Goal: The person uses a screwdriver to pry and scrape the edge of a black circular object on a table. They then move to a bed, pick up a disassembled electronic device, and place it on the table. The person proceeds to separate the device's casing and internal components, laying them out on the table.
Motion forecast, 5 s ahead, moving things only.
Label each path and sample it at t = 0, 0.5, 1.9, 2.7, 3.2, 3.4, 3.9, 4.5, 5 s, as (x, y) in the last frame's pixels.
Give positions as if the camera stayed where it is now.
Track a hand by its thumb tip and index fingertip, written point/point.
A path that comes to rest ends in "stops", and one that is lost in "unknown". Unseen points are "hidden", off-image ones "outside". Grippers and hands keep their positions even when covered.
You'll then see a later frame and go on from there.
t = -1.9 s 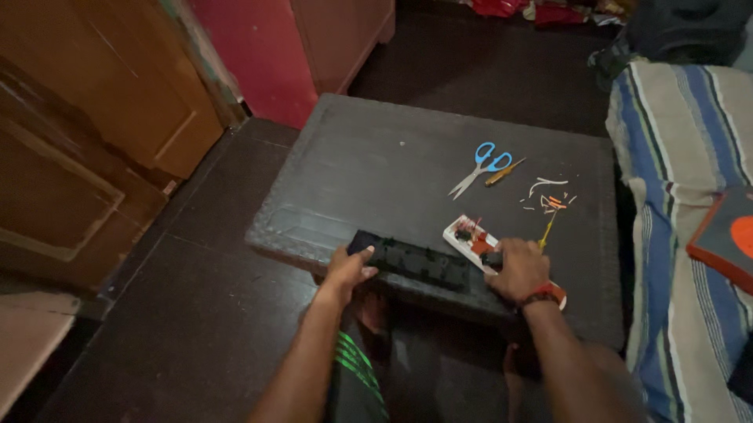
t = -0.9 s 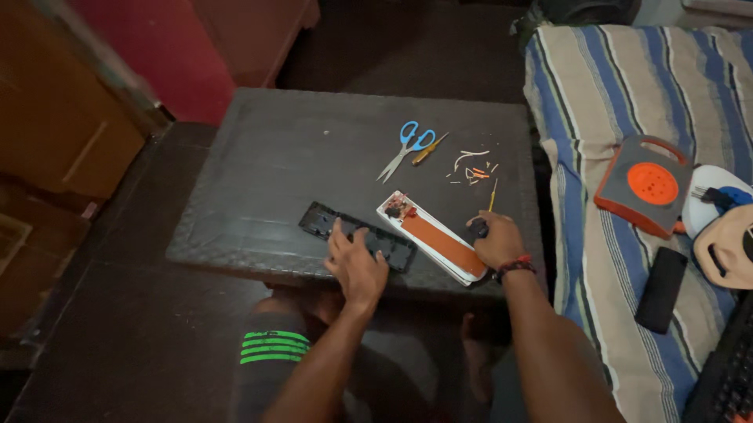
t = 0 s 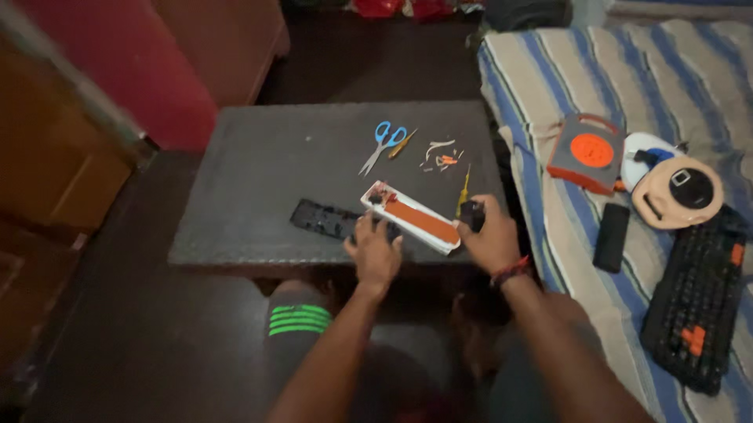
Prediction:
black plastic casing half: (342, 223) (348, 215) (363, 221) (364, 229) (364, 229) (360, 227) (364, 228) (368, 231) (373, 232)
dark rectangular battery: (472, 215) (467, 229) (427, 229) (387, 218) (387, 217) (384, 220) (378, 228) (381, 229) (384, 232)
left hand: (398, 239)/(383, 217) (437, 236)/(434, 212) (352, 228)/(330, 220) (369, 209)/(377, 218) (363, 215)/(364, 216) (335, 211)/(328, 206) (347, 227)/(338, 212) (365, 227)/(358, 224) (365, 229)/(358, 227)
right hand: (455, 220)/(473, 196) (453, 236)/(460, 223) (421, 234)/(432, 223) (385, 219)/(382, 206) (385, 228)/(384, 208) (380, 229)/(383, 208) (379, 235)/(381, 216) (389, 240)/(390, 221) (399, 228)/(410, 232)

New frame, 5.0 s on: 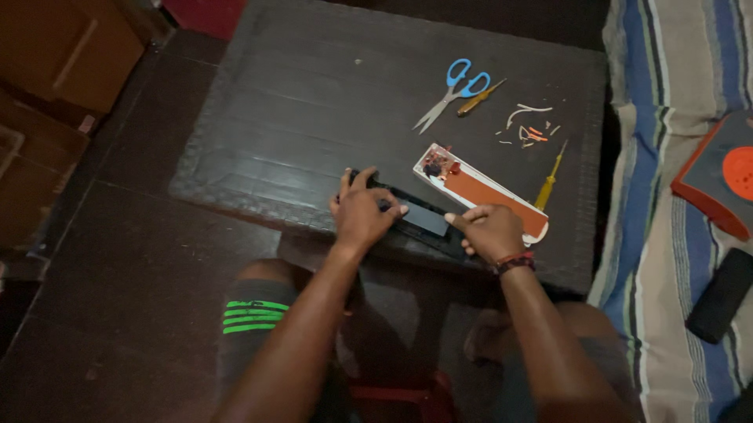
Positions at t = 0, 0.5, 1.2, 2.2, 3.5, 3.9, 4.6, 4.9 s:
black plastic casing half: (413, 221) (416, 218) (414, 213) (415, 219) (412, 217) (419, 218) (400, 205) (400, 205)
left hand: (404, 212)/(395, 207) (408, 214)/(395, 208) (400, 210)/(399, 205) (409, 219)/(401, 208) (407, 210)/(393, 198) (416, 204)/(403, 192) (461, 205)/(451, 164) (461, 200)/(451, 164)
right hand: (448, 221)/(460, 226) (437, 224)/(448, 206) (437, 235)/(451, 213) (441, 239)/(448, 216) (507, 225)/(515, 203) (503, 228)/(518, 200) (522, 232)/(534, 204) (526, 231)/(535, 214)

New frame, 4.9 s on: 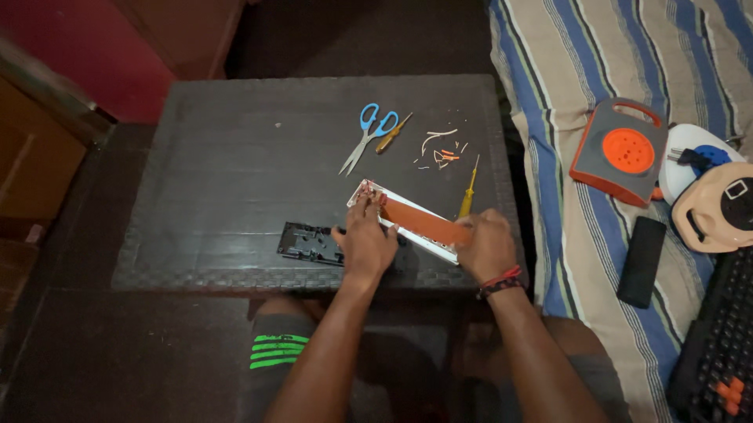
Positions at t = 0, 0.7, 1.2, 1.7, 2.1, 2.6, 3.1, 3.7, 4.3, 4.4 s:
flat orange and white LED board: (428, 224) (434, 223) (429, 215) (427, 215) (425, 207) (425, 209) (435, 214) (424, 220) (357, 232) (350, 235)
left hand: (394, 229)/(377, 199) (392, 221)/(388, 198) (362, 195)/(395, 201) (386, 211)/(390, 205) (374, 202)/(383, 202) (386, 212)/(381, 183) (386, 213)/(392, 193) (376, 204)/(386, 197) (313, 219)/(311, 211) (304, 219)/(304, 212)
right hand: (458, 244)/(461, 227) (478, 213)/(468, 218) (473, 210)/(466, 212) (473, 215)/(470, 207) (474, 206)/(463, 207) (461, 218)/(469, 190) (481, 208)/(475, 200) (473, 220)/(465, 222) (389, 231)/(392, 259) (387, 230)/(385, 233)

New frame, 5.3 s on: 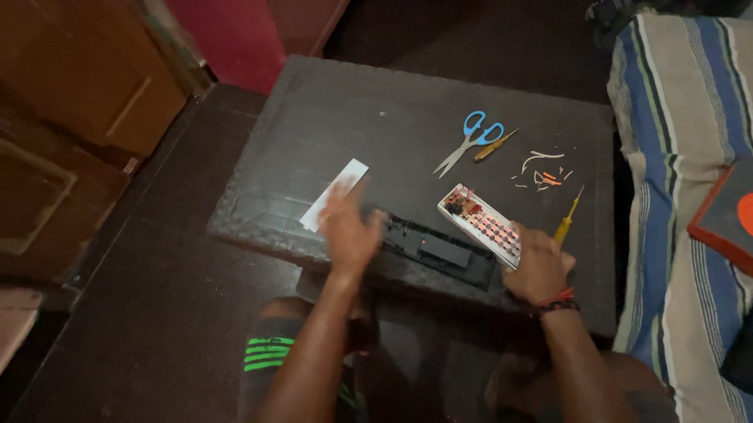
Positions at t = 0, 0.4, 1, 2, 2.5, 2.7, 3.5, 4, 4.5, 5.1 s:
black plastic casing half: (433, 250) (419, 254) (321, 199) (297, 205) stops
dark rectangular battery: (445, 250) (445, 250) (337, 184) (308, 188) stops
white LED reflector grid: (497, 233) (500, 230) (467, 237) (487, 241) (509, 240) (509, 231) (413, 183) (416, 189) stops
white plastic casing frame: (492, 230) (495, 227) (463, 236) (485, 242) (506, 260) (506, 260) (497, 241) (499, 249) (494, 245) (525, 267)
small brown circuit board: (462, 203) (470, 197) (432, 212) (445, 219) (466, 224) (468, 213) (410, 204) (379, 199) stops
left hand: (381, 216)/(363, 180) (421, 275)/(430, 230) (343, 214)/(316, 181) (441, 244)/(433, 205) (477, 251)/(461, 218) (465, 217)/(463, 196) (390, 206)/(375, 189) (452, 223)/(451, 211) (457, 279)/(465, 236) (469, 266)/(452, 230)
right hand: (506, 264)/(515, 224) (506, 263)/(523, 232) (482, 269)/(491, 233) (521, 280)/(540, 255) (570, 249)/(562, 250) (571, 248)/(559, 245) (481, 280)/(485, 250) (535, 276)/(556, 265) (552, 270)/(573, 254) (583, 271)/(575, 260)

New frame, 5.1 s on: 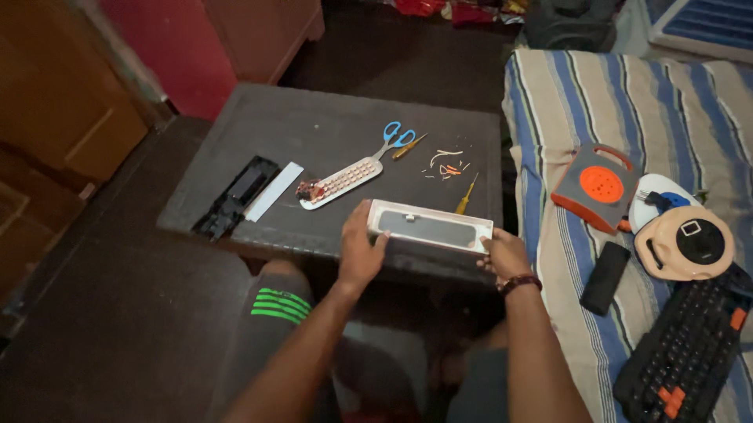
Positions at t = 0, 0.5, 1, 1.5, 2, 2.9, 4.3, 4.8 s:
white LED reflector grid: (341, 182) (341, 182) (341, 182) (341, 182) (341, 182) (350, 176) (342, 172) (374, 167)
white plastic casing frame: (429, 228) (424, 220) (410, 230) (398, 230) (392, 219) (413, 228) stops
small white plastic switch piece: (411, 217) (411, 217) (390, 228) (387, 194) (369, 203) stops
left hand: (386, 231)/(369, 200) (381, 225)/(375, 220) (371, 233)/(368, 224) (361, 230)/(356, 223) (357, 215)/(349, 216) (343, 199)/(326, 179) (322, 192)/(319, 199) (348, 178)/(347, 188)
right hand: (482, 235)/(477, 229) (463, 222)/(470, 225) (391, 232)/(393, 217) (387, 196)/(388, 187) (438, 202)/(437, 196) (403, 196)/(401, 184) (384, 190)/(386, 174) (440, 203)/(450, 184)

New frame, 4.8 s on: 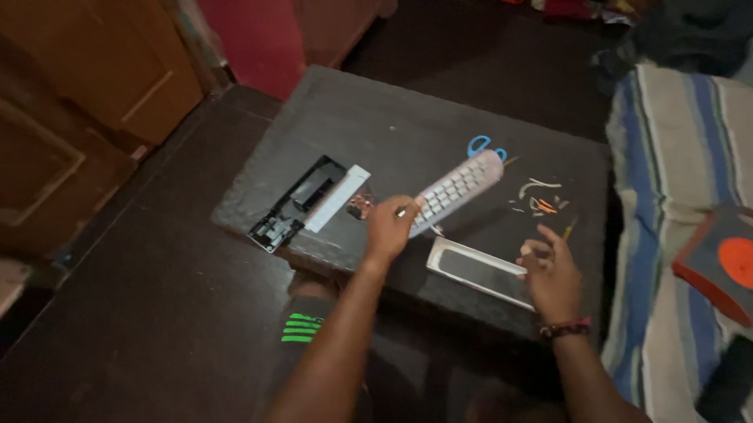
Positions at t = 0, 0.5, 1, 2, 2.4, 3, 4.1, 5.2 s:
flat orange and white LED board: (337, 197) (337, 197) (337, 197) (337, 197) (337, 197) (337, 197) (345, 195) (484, 256)
white LED reflector grid: (454, 193) (499, 267) (493, 269) (495, 270) stops
left hand: (421, 201)/(417, 209) (428, 232)/(429, 225) (436, 255)/(423, 249) (452, 261)/(434, 240) (447, 257)/(428, 242) (392, 213)/(392, 207) (334, 214)/(327, 205) (447, 243)/(448, 240)
right hand: (527, 247)/(541, 226) (557, 280)/(558, 281) (538, 284)/(545, 289) (535, 293)/(551, 290) (530, 284)/(557, 299) (453, 239)/(446, 216) (414, 233)/(409, 220) (530, 264)/(525, 262)

